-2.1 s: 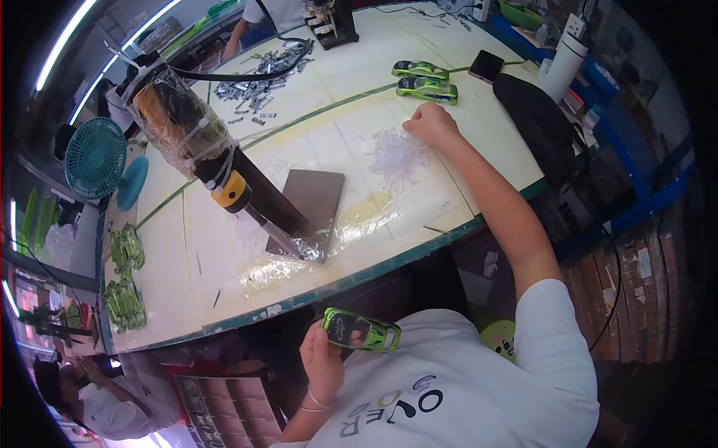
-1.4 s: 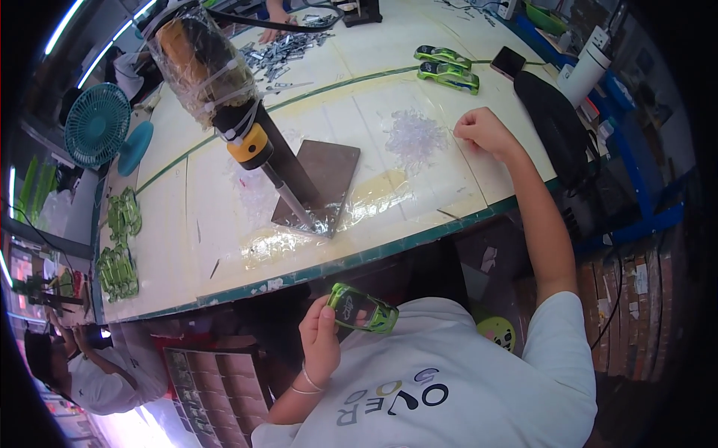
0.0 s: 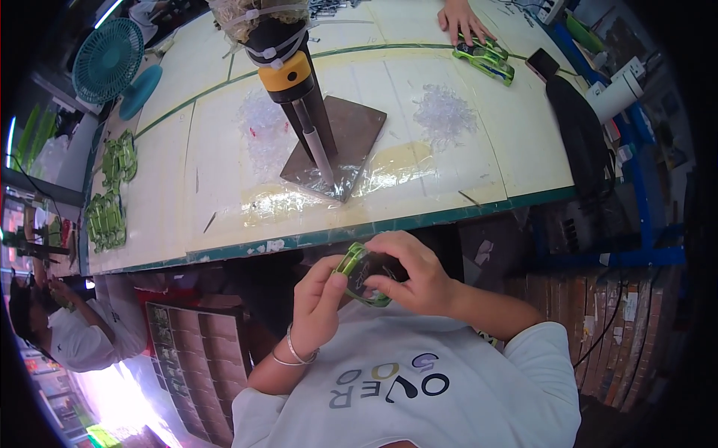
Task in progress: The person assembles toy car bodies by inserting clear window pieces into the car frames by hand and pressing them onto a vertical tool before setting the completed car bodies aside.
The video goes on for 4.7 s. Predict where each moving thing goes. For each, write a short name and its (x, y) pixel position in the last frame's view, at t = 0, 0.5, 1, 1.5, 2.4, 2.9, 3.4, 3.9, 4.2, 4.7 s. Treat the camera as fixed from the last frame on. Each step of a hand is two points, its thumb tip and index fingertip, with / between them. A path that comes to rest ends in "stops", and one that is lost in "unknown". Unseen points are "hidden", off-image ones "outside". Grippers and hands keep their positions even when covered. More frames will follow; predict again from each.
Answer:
green toy car body: (366, 276) (360, 273) (356, 286) (368, 237) (379, 230) (376, 219) (378, 212) (380, 211) (374, 231) (500, 81)
left hand: (340, 275)/(357, 260) (344, 277)/(358, 262) (356, 312)/(348, 251) (363, 281)/(333, 193) (381, 264)/(339, 184) (382, 283)/(314, 201) (389, 305)/(307, 205) (396, 323)/(314, 210) (370, 305)/(322, 220) (163, 223)/(162, 220)
right hand: (371, 281)/(370, 245) (357, 299)/(358, 245) (362, 319)/(345, 286) (378, 205)/(351, 184) (411, 195)/(368, 172) (392, 178)/(353, 187) (389, 168)/(350, 188) (396, 168)/(356, 195) (397, 196)/(351, 226) (511, 94)/(519, 76)

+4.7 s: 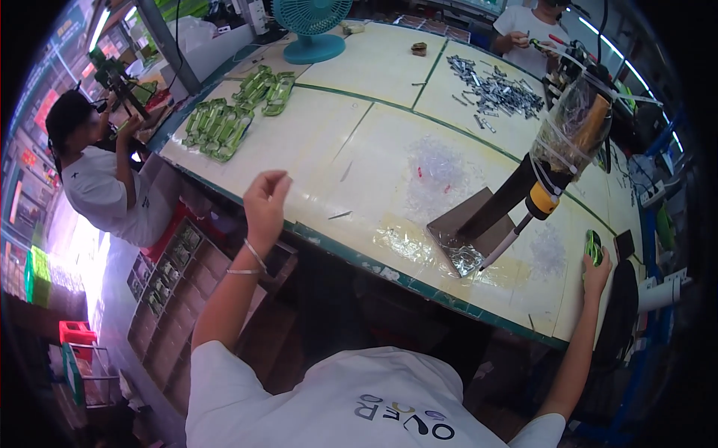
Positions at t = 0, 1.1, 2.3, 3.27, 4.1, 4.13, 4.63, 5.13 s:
green toy car body: (593, 246) (596, 225) stops
green toy car body: (232, 134) (345, 181) (414, 335) (430, 332) (439, 328) (438, 328) (438, 330) (440, 337)
bunch of green toy car bodies: (218, 128) (320, 151) (315, 154) stops
left hand: (287, 180)/(286, 175) (327, 166)/(307, 146) (395, 199)/(390, 196) (401, 253)/(406, 249) (404, 332)/(417, 315) (402, 333)/(416, 316) (403, 344)/(419, 323) (399, 311)/(414, 312)
right hand: (590, 256)/(603, 245) (593, 252)/(601, 249) (400, 358)/(423, 313) (414, 358)/(438, 317) (416, 350)/(443, 308) (417, 349)/(443, 308) (412, 354)/(436, 315) (510, 271)/(515, 263)

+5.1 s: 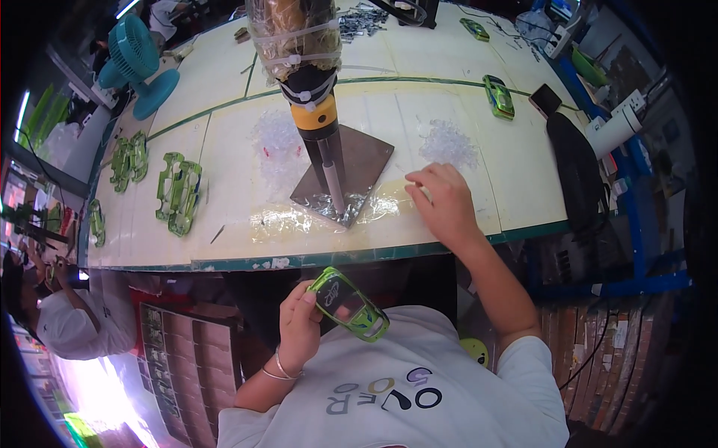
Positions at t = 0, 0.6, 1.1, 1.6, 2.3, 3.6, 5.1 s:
green toy car body: (349, 304) (333, 308) (344, 302) (356, 302) (352, 290) (373, 263) (376, 246)
left hand: (310, 292)/(330, 284) (309, 294)/(328, 288) (330, 298)/(346, 286) (346, 308)/(357, 296) (343, 303)/(348, 283) (364, 297)/(342, 213) (373, 335)/(316, 227)
right hand: (410, 193)/(411, 183) (418, 189)/(415, 184) (406, 275)/(397, 264) (379, 289)/(374, 279) (349, 331)/(355, 285) (392, 228)/(360, 211) (390, 205)/(349, 218)

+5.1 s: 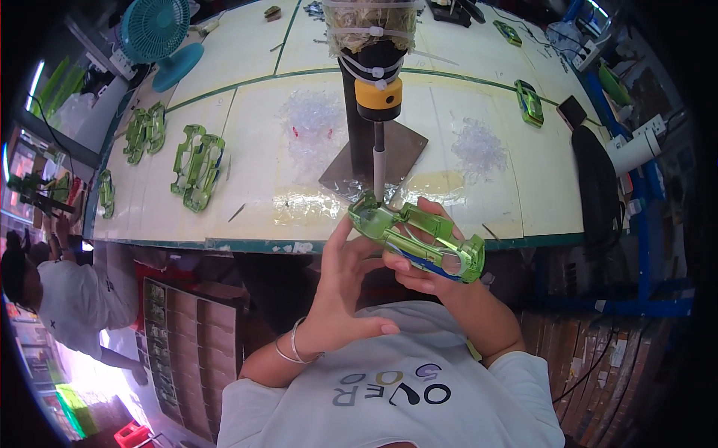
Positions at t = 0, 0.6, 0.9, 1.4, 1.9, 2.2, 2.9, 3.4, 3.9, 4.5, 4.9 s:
green toy car body: (416, 239) (422, 239) (423, 237) (511, 216) (519, 116) (531, 87) stops
green toy car body: (107, 194) (107, 194) (107, 194) (107, 194) (107, 194) (107, 194) (151, 242) (346, 306) (388, 302) (384, 288) (385, 287)
left hand: (400, 330)/(347, 213) (403, 347)/(356, 215) (407, 343)/(357, 212) (342, 298)/(342, 261) (165, 236)/(166, 234) (129, 200)/(111, 198) (124, 244)/(130, 247) (278, 174)/(281, 166) (277, 149)/(278, 146) (355, 305)/(354, 282) (361, 309)/(362, 285)
right hand: (423, 198)/(384, 208) (429, 201)/(387, 214) (430, 197)/(389, 214) (530, 204)/(501, 188) (531, 127)/(532, 108) (536, 102)/(550, 89) (420, 285)/(420, 275) (346, 335)/(347, 276) (379, 331)/(382, 276) (378, 316)/(383, 257) (383, 314)/(385, 259)

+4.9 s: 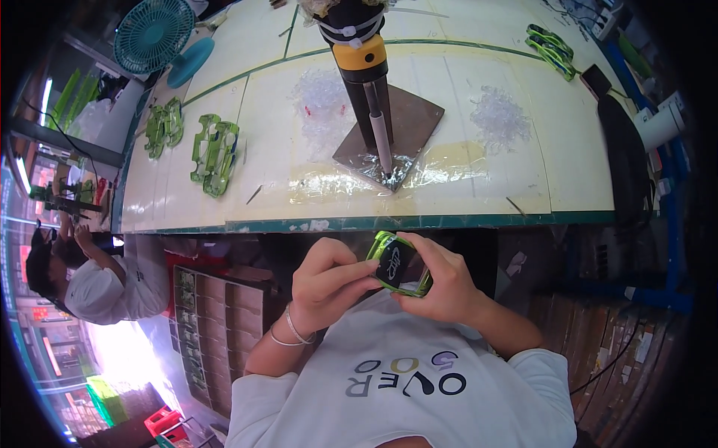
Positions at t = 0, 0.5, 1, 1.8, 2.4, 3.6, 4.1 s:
green toy car body: (398, 264) (401, 263) (405, 278) (394, 273) (400, 275) (405, 282) (398, 268)
left hand: (377, 287)/(376, 262) (364, 263)/(369, 248) (355, 258)/(380, 259) (361, 258)/(388, 258) (380, 277)/(396, 268) (394, 291)/(403, 280) (375, 274)/(396, 253)
right hand: (402, 294)/(402, 235) (395, 288)/(406, 237) (516, 152)/(516, 148) (513, 190)/(507, 181) (420, 263)/(417, 258) (424, 274)/(422, 262) (403, 287)/(403, 238)

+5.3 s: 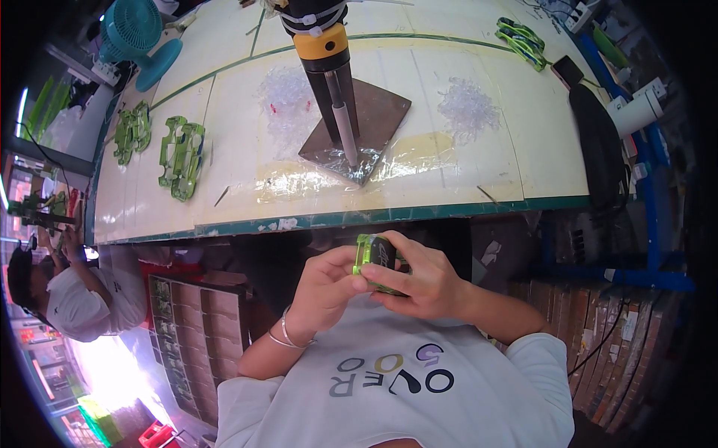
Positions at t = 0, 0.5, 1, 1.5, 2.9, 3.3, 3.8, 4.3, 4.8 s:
green toy car body: (379, 264) (381, 261) (380, 265) (379, 265) (395, 279) (389, 221) (391, 222) (395, 220) (395, 214)
left hand: (364, 282)/(376, 252) (355, 278)/(342, 247) (351, 286)/(354, 271) (349, 290)/(355, 274) (354, 272)/(361, 222) (375, 260)/(359, 178) (373, 256)/(354, 168) (365, 235)/(362, 172) (382, 245)/(343, 166)
right hand: (381, 293)/(365, 270) (384, 287)/(384, 238) (388, 288)/(378, 247) (386, 288)/(378, 245) (406, 274)/(381, 224) (409, 180)/(355, 186) (413, 173)/(366, 168) (425, 169)/(365, 171) (428, 167)/(374, 164)

